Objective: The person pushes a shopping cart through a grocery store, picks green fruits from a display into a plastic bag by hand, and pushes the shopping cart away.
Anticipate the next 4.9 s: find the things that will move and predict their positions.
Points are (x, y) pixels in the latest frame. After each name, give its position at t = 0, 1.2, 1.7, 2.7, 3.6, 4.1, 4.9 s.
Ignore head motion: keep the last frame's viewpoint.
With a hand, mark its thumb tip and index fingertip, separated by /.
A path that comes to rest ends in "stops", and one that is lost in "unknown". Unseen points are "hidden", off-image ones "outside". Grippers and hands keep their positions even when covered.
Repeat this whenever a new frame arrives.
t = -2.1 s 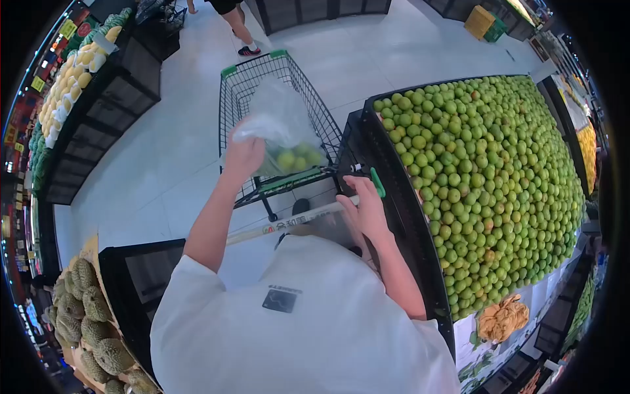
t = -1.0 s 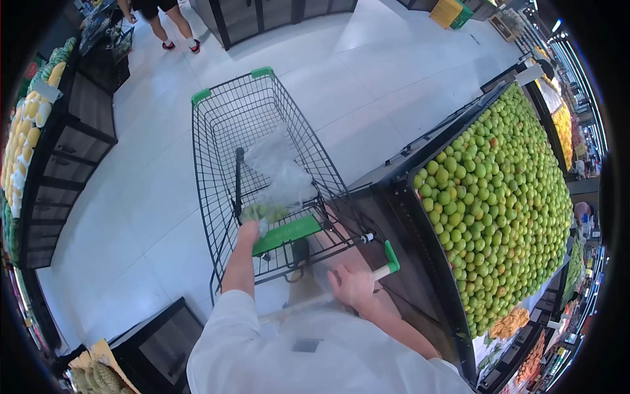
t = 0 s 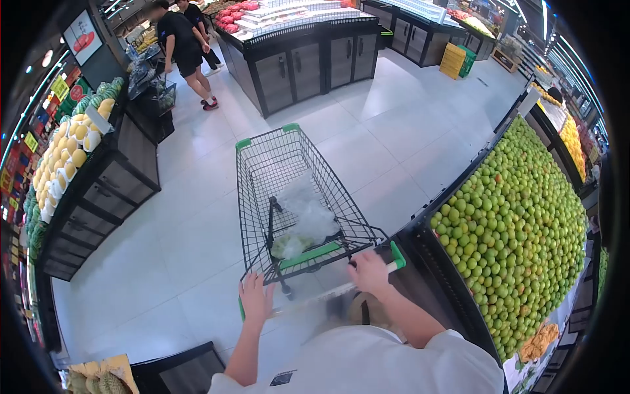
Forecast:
shopping cart with green trim: (295, 212) (310, 149) (331, 122) (381, 88) (424, 83) (449, 85) (472, 87)
left hand: (271, 286)/(262, 275) (270, 205)/(259, 194) (285, 163)/(276, 154) (344, 100)/(339, 93) (397, 84)/(392, 79) (420, 81)/(415, 77) (445, 75)/(442, 72)
right hand: (351, 269)/(355, 262) (354, 191)/(364, 178) (363, 165)/(374, 157) (400, 129)/(410, 129) (441, 114)/(447, 115) (460, 108)/(465, 111) (476, 101)/(480, 105)

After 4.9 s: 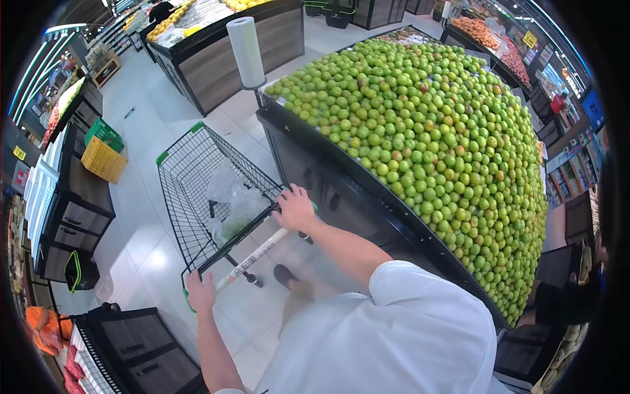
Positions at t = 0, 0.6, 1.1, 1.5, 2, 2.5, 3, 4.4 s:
shopping cart with green trim: (224, 205) (199, 157) (192, 127) (196, 107) (204, 83) (211, 67) (229, 52) (289, 30)
left hand: (208, 276)/(195, 273) (173, 215)/(164, 210) (160, 182)/(155, 175) (157, 152)/(155, 146) (166, 119)/(165, 113) (181, 93)/(182, 88) (199, 73)/(201, 69) (252, 41)/(255, 37)
right hand: (276, 214)/(279, 201) (239, 178)/(248, 166) (215, 161)/(224, 150) (206, 144)/(217, 133) (205, 117)/(217, 109) (213, 91)/(219, 86) (228, 73)/(234, 71) (279, 42)/(284, 46)

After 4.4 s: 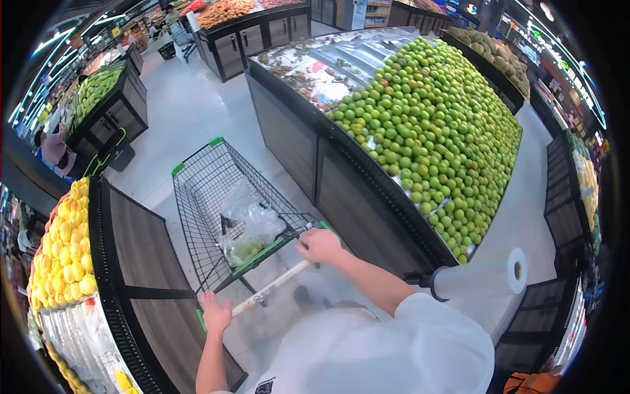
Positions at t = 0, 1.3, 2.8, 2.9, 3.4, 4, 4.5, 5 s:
shopping cart with green trim: (239, 222) (243, 151) (235, 134) (234, 134) (241, 131) (248, 140) (246, 136) (256, 129)
clear plastic bag of green fruits: (243, 248) (243, 248) (243, 248) (243, 248) (243, 248) (243, 248) (247, 169) (247, 185)
left hand: (230, 302)/(210, 293) (231, 210)/(218, 201) (261, 184)/(257, 189) (263, 185)/(259, 191) (281, 150)/(279, 161) (268, 175)/(261, 181) (250, 175)/(238, 172) (235, 185)/(232, 190)
right hand: (298, 249)/(303, 243) (295, 162)/(304, 166) (295, 149)/(301, 151) (295, 149)/(302, 151) (296, 148)/(304, 151) (300, 153)/(308, 154) (299, 146)/(306, 146) (297, 148)/(308, 150)

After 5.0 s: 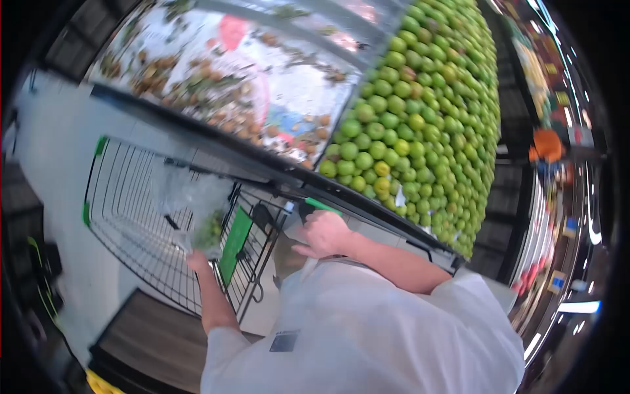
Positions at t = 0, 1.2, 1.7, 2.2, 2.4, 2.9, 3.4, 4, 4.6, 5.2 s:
clear plastic bag of green fruits: (204, 233) (380, 193) (414, 189) (425, 201) (431, 208) (441, 211) (422, 196) (423, 196) (422, 194) (418, 198)
left hand: (194, 247)/(194, 253) (514, 269)/(515, 239) (526, 234)/(524, 227) (518, 258)/(505, 246) (517, 244)/(498, 237) (505, 242)/(497, 247) (506, 248)/(491, 251) (510, 251)/(494, 252) (504, 253)/(491, 256) (503, 256)/(490, 256)
right hand: (299, 249)/(311, 236) (470, 239)/(447, 220) (467, 233)/(449, 221) (489, 251)/(500, 230) (491, 231)/(496, 226) (497, 237)/(500, 231) (447, 218)/(444, 210) (443, 224)/(440, 212) (452, 239)/(454, 222) (444, 240)/(440, 219)

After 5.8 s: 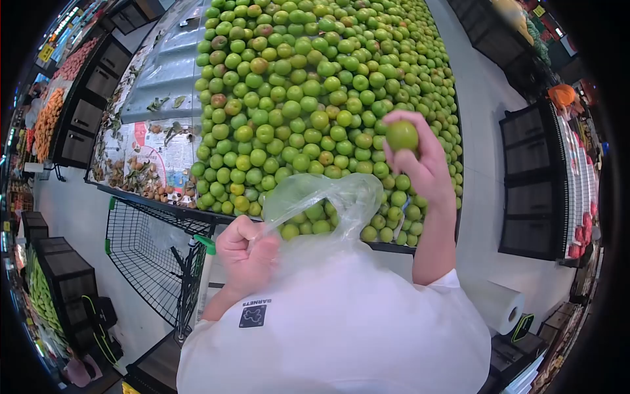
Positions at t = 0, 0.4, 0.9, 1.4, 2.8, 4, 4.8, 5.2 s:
round green fruit: (402, 137) (359, 125) (359, 126) hidden hidden hidden hidden hidden
left hand: (269, 237)/(253, 250) (266, 242)/(250, 253) (264, 240)/(251, 250) (276, 240)/(259, 253) (272, 239)/(259, 251) (258, 246)/(248, 254) (271, 242)/(255, 255) (270, 242)/(256, 250)
right hand: (382, 159)/(382, 127) (359, 135)/(360, 113) (377, 132)/(380, 113) (309, 211)/(304, 200) (308, 240)/(294, 225) (349, 172)/(340, 148) (286, 237)/(275, 225) (287, 239)/(276, 222)

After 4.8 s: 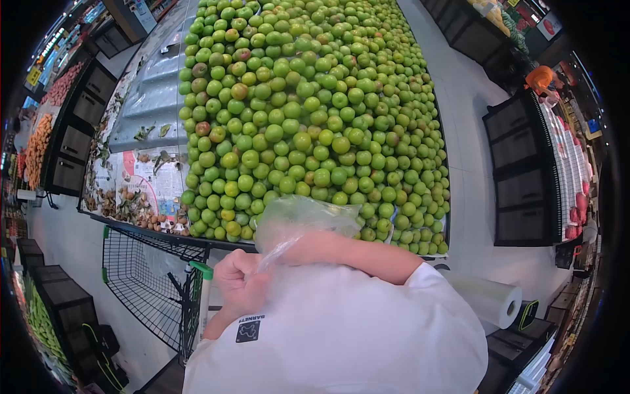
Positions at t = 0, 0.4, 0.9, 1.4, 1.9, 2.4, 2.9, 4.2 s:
clear plastic bag of green fruits: (303, 236) (307, 237) (308, 240) (298, 253) (299, 247) stops
right hand: (279, 259)/(267, 248) (280, 260)/(268, 245) (285, 256)/(280, 254) (343, 254)/(322, 219) (296, 177)/(283, 160) (311, 245)/(304, 241) (281, 232)/(286, 225) (285, 240)/(285, 229)

